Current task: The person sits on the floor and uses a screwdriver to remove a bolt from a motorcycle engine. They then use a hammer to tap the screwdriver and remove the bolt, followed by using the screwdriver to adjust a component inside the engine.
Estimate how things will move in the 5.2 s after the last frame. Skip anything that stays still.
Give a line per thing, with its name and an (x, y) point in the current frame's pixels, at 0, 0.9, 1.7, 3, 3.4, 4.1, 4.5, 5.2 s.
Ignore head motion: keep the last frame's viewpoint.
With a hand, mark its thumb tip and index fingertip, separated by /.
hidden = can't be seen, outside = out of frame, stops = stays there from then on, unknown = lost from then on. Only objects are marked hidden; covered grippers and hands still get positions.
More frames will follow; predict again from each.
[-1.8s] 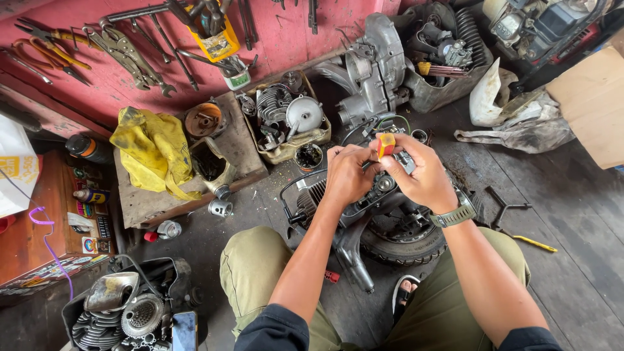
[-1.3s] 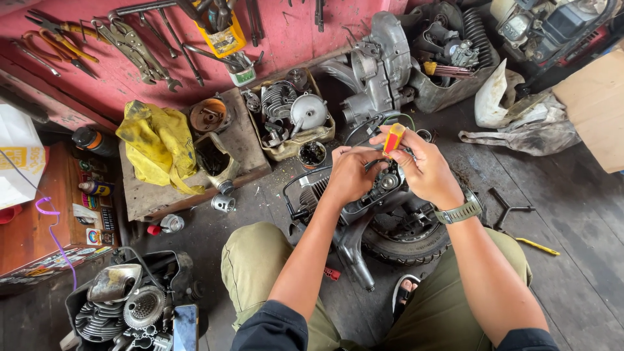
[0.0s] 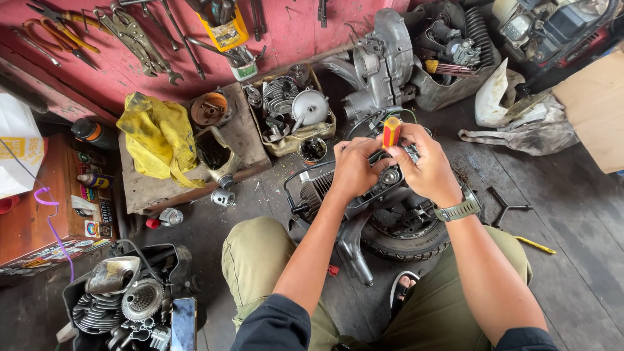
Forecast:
right hand: (389, 147)/(392, 130) (382, 156)/(390, 137) (387, 151)/(391, 146) (385, 151)/(391, 149) (386, 149)/(393, 147) (387, 152)/(393, 149) (383, 154)/(388, 149) (385, 151)/(388, 146)

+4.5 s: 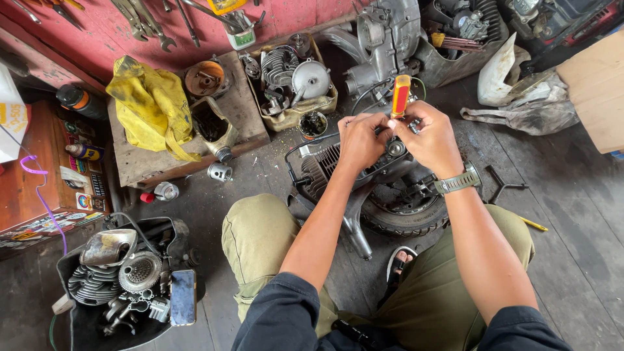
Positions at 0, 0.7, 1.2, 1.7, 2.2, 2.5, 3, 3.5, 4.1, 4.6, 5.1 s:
red and yellow screwdriver: (400, 103) (407, 100) (407, 101) (409, 99) (407, 103) (409, 105) (412, 99) (400, 101) (407, 94) (424, 86) (471, 90)
left hand: (391, 132)/(389, 128) (390, 130)/(392, 124) (394, 131)/(396, 124) (395, 133)/(396, 124) (397, 133)/(394, 125) (396, 132)/(398, 123) (394, 132)/(393, 125) (392, 132)/(393, 125) (383, 140)/(389, 134) (388, 139)/(389, 135) (371, 135)/(371, 127)
right hand: (390, 122)/(396, 117) (392, 120)/(395, 114) (393, 114)/(399, 111) (395, 115)/(401, 111) (395, 118)/(401, 112) (397, 117)/(402, 112) (394, 117)/(402, 110) (390, 119)/(394, 112) (403, 110)/(397, 109) (416, 103)/(411, 102) (451, 116)/(445, 114)

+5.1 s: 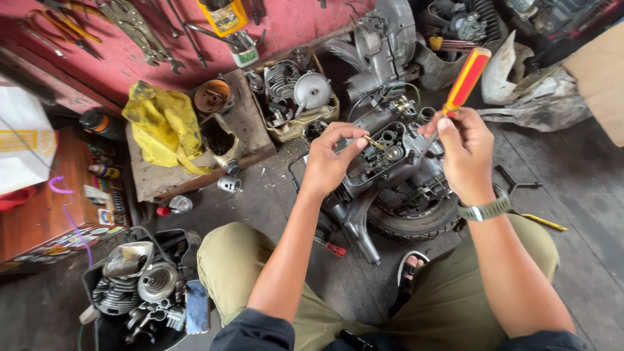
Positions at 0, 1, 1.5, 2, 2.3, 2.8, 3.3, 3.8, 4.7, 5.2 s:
red and yellow screwdriver: (459, 95) (414, 177) (399, 185) (392, 193) (397, 199) (387, 204) (387, 201) (402, 188) (414, 183) (415, 183)
small brass carburetor jet: (375, 143) (357, 205) (356, 203) (353, 202) (358, 207) (364, 211) (366, 211) (365, 201) (369, 203) (370, 203)
left hand: (365, 143)/(365, 135) (342, 203)/(343, 194) (340, 199)/(341, 194) (336, 196)/(340, 192) (343, 198)/(356, 193) (359, 204)/(372, 199) (363, 203)/(376, 199) (347, 198)/(351, 191) (353, 208)/(354, 196) (354, 208)/(355, 196)
right hand: (442, 121)/(436, 119) (407, 199)/(398, 199) (390, 210)/(384, 205) (383, 215)/(376, 209) (386, 221)/(377, 215) (389, 224)/(377, 219) (388, 221)/(376, 215) (390, 213)/(386, 198) (396, 209)/(396, 201) (397, 209)/(397, 201)

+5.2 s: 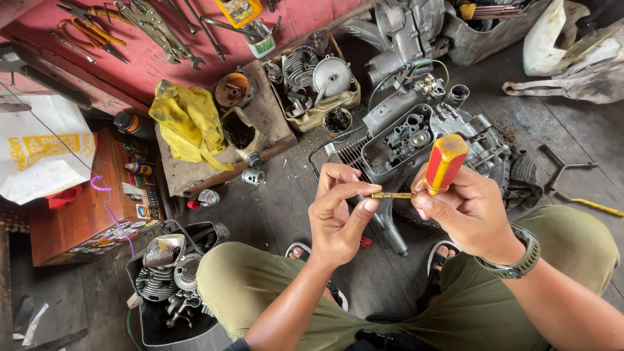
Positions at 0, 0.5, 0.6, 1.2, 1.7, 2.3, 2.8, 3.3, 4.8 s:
red and yellow screwdriver: (442, 172) (442, 175) (444, 176) (445, 193) (447, 198) (447, 198) (445, 203) (443, 202) (418, 146)
small brass carburetor jet: (392, 195) (392, 197) (392, 197) (396, 207) (396, 212) (396, 212) (396, 215) (396, 216) (377, 168)
left hand: (374, 202)/(375, 188) (373, 201)/(376, 189) (373, 202)/(376, 189) (376, 205)/(378, 193) (376, 211)/(379, 201) (375, 212)/(378, 202) (375, 212)/(378, 204) (374, 210)/(376, 211) (366, 158)/(363, 169)
right hand: (422, 200)/(423, 192) (423, 202)/(422, 195) (423, 203)/(422, 196) (420, 216)/(418, 211) (424, 218)/(423, 213) (426, 219)/(423, 214) (423, 223)/(421, 216) (421, 223)/(419, 216) (404, 171)/(407, 168)

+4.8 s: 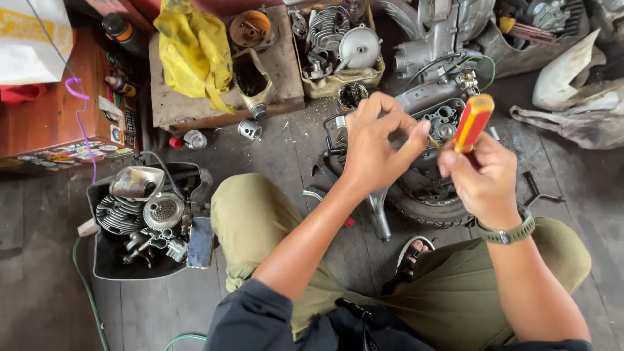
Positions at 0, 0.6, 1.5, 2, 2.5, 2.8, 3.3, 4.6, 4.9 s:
red and yellow screwdriver: (470, 131) (515, 107) (542, 85) (556, 85) (547, 75) (507, 73) (493, 75) (480, 81) (483, 76)
left hand: (425, 127)/(414, 138) (426, 127)/(424, 126) (442, 108)/(441, 108) (445, 114)/(445, 112) (442, 109)/(450, 94) (442, 98)/(446, 82) (454, 111)/(457, 99) (449, 117)/(452, 110) (451, 118)/(453, 96)
right hand: (448, 153)/(448, 151) (492, 137)/(493, 134) (516, 110)/(518, 105) (526, 105)/(528, 100) (514, 96)/(515, 90) (484, 91)/(483, 85) (476, 93)/(469, 89) (466, 97)/(463, 97) (466, 96)/(465, 95)

